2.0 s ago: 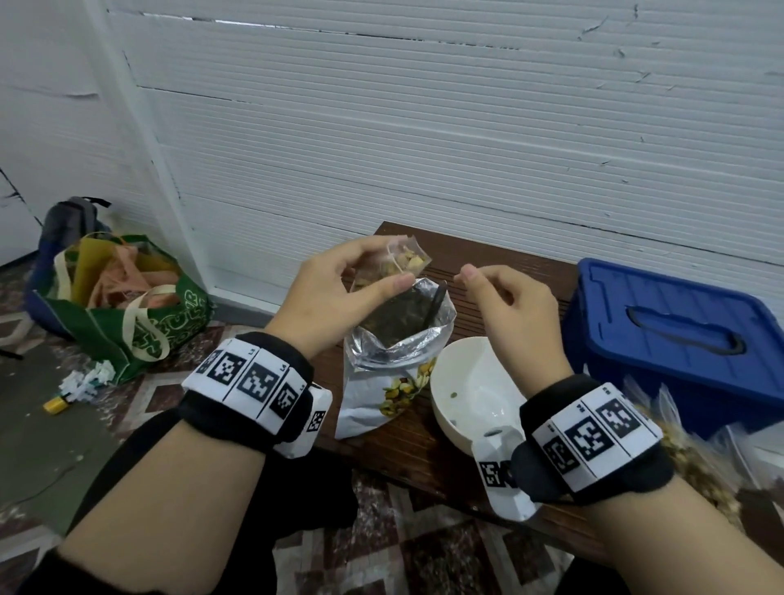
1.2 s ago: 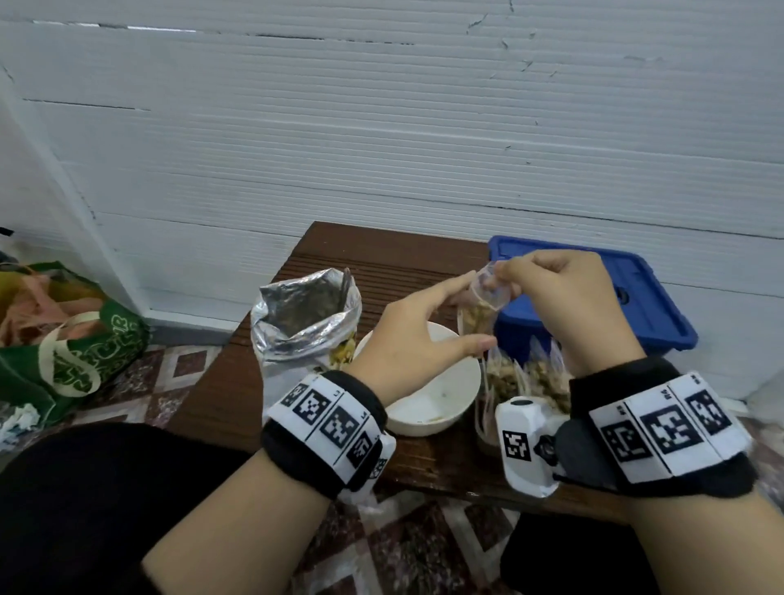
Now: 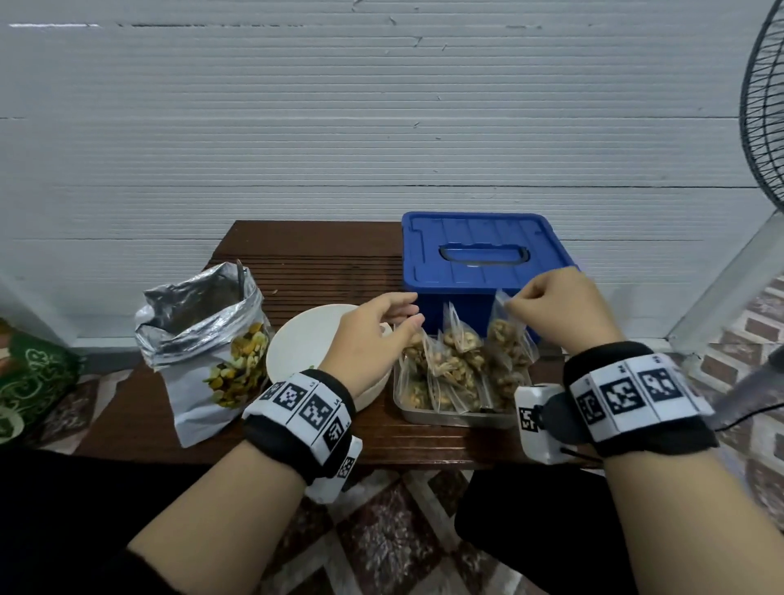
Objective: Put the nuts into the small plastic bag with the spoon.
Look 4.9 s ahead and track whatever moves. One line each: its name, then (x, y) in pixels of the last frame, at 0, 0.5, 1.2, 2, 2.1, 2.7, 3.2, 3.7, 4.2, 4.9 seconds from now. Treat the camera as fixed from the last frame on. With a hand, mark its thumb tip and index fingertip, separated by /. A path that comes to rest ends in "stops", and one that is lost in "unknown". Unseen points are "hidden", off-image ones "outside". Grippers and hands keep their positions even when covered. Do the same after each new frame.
small clear plastic bag: hidden hidden hidden (384, 312) (384, 314) (369, 292) (366, 304) (269, 238) (146, 270) (159, 275)
left hand: (418, 318)/(418, 296) (340, 323)/(337, 309) (342, 356)/(345, 339) (387, 315)/(380, 285) (389, 321)/(385, 286) (412, 324)/(381, 265) (398, 321)/(379, 289) (305, 261)/(273, 221) (182, 286)/(151, 257) (189, 292)/(163, 266)
right hand: (508, 299)/(517, 325) (479, 302)/(496, 322) (448, 256)/(462, 268) (389, 296)/(391, 311) (390, 301)/(391, 315) (398, 288)/(404, 316) (391, 289)/(394, 298) (344, 238)/(344, 260) (219, 266)/(235, 256) (213, 274)/(223, 286)

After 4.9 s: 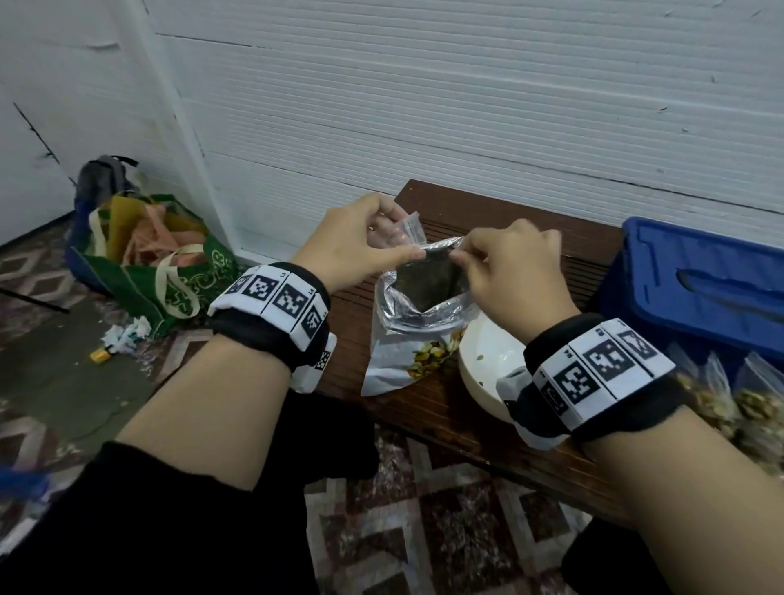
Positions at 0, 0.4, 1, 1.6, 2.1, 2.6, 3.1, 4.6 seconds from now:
small clear plastic bag: (402, 233) (403, 235) (382, 238) (409, 239) (394, 213) (393, 238) (398, 239) (413, 243)
metal spoon: (457, 266) (450, 270) (490, 251) (489, 218) (497, 162) (472, 227) (452, 277) (480, 203)
left hand: (425, 258)/(406, 225) (427, 262)/(411, 227) (414, 280)/(406, 223) (444, 282)/(431, 228) (428, 247)/(407, 209) (430, 275)/(408, 231) (436, 273)/(412, 230) (454, 281)/(436, 232)
right hand: (455, 247)/(454, 261) (465, 235)/(459, 257) (576, 206)/(552, 229) (578, 165)/(549, 186) (613, 93)/(584, 97) (456, 247)/(445, 250) (462, 247)/(454, 265) (554, 139)/(527, 157)

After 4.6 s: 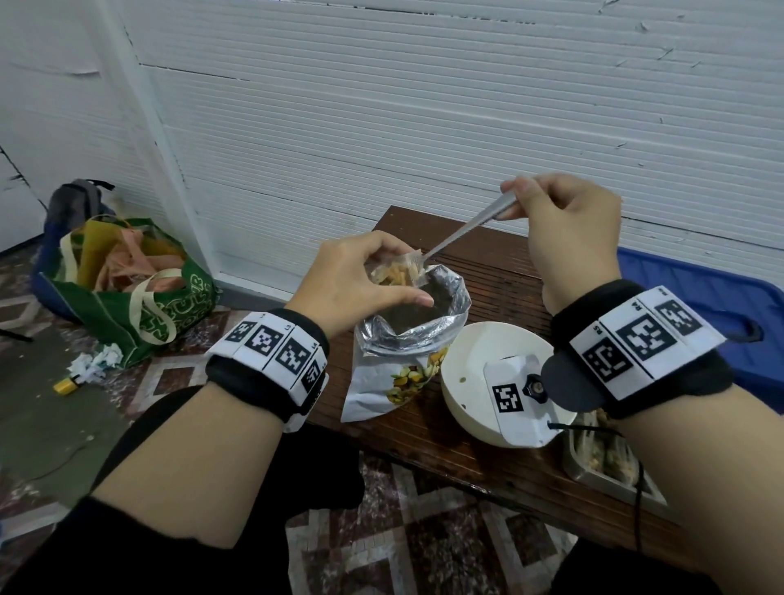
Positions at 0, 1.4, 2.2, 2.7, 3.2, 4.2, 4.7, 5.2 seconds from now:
small clear plastic bag: (396, 271) (378, 272) (378, 266) (389, 258) (359, 237) (503, 233) (671, 381) (696, 397)
metal spoon: (458, 233) (439, 291) (482, 241) (446, 215) (479, 250) hidden hidden hidden
left hand: (435, 307)/(417, 261) (416, 304)/(399, 271) (413, 301)/(403, 262) (434, 285)/(414, 251) (395, 237)/(375, 230) (534, 262)/(519, 222) (680, 426)/(673, 341) (707, 435)/(696, 393)
right hand: (523, 177)/(500, 193) (473, 250)/(455, 263) (568, 190)/(538, 207) (502, 159)/(484, 163) (557, 181)/(536, 194) (536, 216)/(527, 259) (695, 351)/(696, 381) (698, 391)/(711, 409)

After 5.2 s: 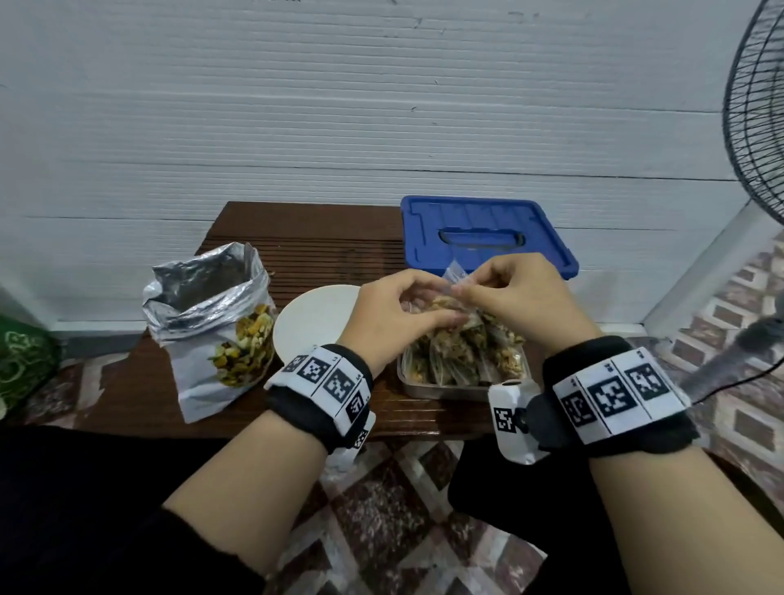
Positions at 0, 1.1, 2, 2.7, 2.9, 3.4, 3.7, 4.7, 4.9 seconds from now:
small clear plastic bag: (450, 294) (460, 314) hidden hidden hidden hidden hidden hidden hidden
left hand: (462, 321)/(451, 292) (426, 354)/(412, 330) (355, 353)/(350, 313) (351, 322)/(349, 330) (360, 286)/(366, 299) (362, 283)/(364, 269) (343, 270)/(350, 276) (404, 312)/(391, 271) (400, 304)/(388, 276)
right hand: (447, 289)/(459, 300) (438, 269)/(444, 289) (422, 261)/(431, 281) (409, 261)/(420, 283) (397, 273)/(403, 286) (385, 284)/(387, 279) (396, 279)/(397, 261) (394, 269)/(400, 241) (392, 276)/(399, 243)

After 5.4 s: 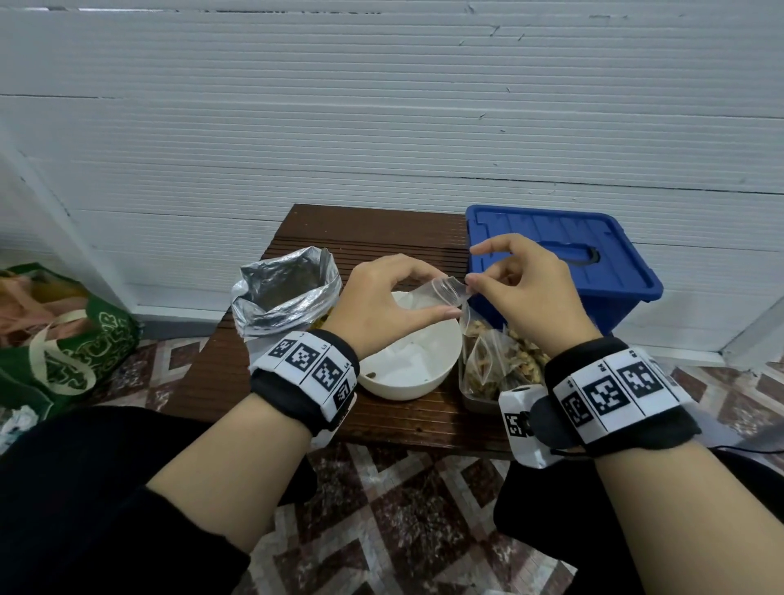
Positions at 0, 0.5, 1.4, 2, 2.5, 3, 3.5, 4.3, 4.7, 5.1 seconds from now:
small clear plastic bag: (441, 297) (332, 204) (246, 253) (255, 258) (261, 262) (226, 252) (235, 261) (272, 263) (256, 247) (235, 250)
metal spoon: hidden hidden hidden hidden (310, 286) (332, 269) (353, 235) (330, 225) (301, 195) (335, 222)
left hand: (459, 317)/(447, 285) (366, 209)/(345, 182) (285, 269)/(257, 248) (287, 275)/(265, 248) (294, 278)/(272, 250) (263, 263)/(243, 242) (269, 283)/(253, 249) (303, 284)/(289, 249) (289, 260)/(277, 240) (262, 260)/(255, 254)
right hand: (466, 275)/(470, 253) (413, 235)/(412, 231) (314, 252)/(320, 251) (307, 247)/(307, 253) (316, 255)/(314, 271) (372, 203)/(368, 217) (405, 179)/(392, 190) (370, 167)/(353, 185) (331, 140)/(328, 148) (377, 152)/(374, 161)

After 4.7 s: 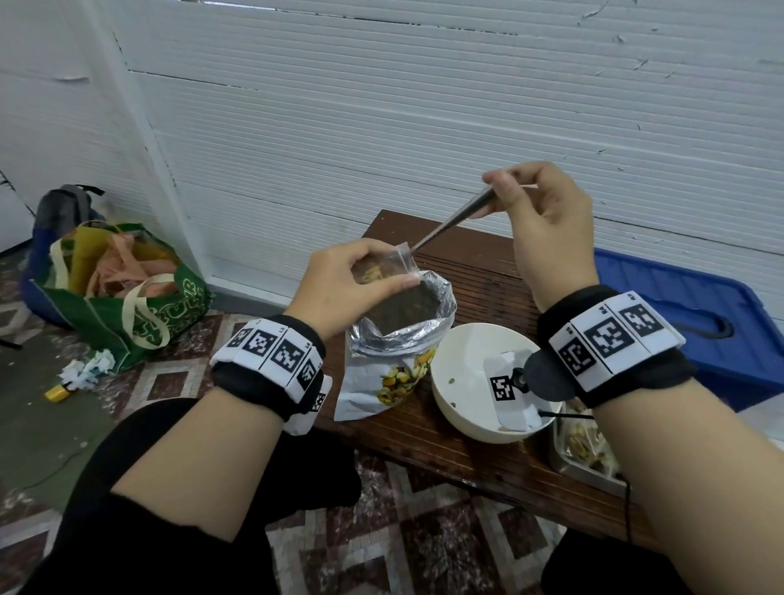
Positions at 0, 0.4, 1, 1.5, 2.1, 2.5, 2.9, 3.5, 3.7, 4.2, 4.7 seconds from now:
small clear plastic bag: (385, 265) (365, 265) (378, 271) (377, 276) (367, 274) (380, 277) (393, 277) (383, 271) (384, 271) (380, 274) (371, 265)
metal spoon: (448, 223) (469, 253) (438, 284) (431, 306) (468, 269) (473, 246) (452, 247) (486, 238) (454, 271) (425, 305) (450, 283)
left hand: (417, 285)/(404, 261) (391, 279)/(380, 270) (400, 290)/(393, 264) (405, 294)/(394, 265) (395, 295)/(388, 262) (410, 302)/(399, 268) (426, 302)/(410, 274) (411, 286)/(399, 272) (406, 285)/(396, 270) (404, 290)/(392, 275) (396, 278)/(386, 266)
right hand: (495, 175)/(492, 183) (535, 192)/(530, 201) (449, 256)/(448, 262) (434, 283)/(438, 301) (526, 219)/(511, 240) (535, 196)/(513, 213) (503, 203)/(487, 221) (566, 178)/(551, 186) (478, 222)/(474, 236) (425, 281)/(433, 299) (507, 232)/(495, 255)

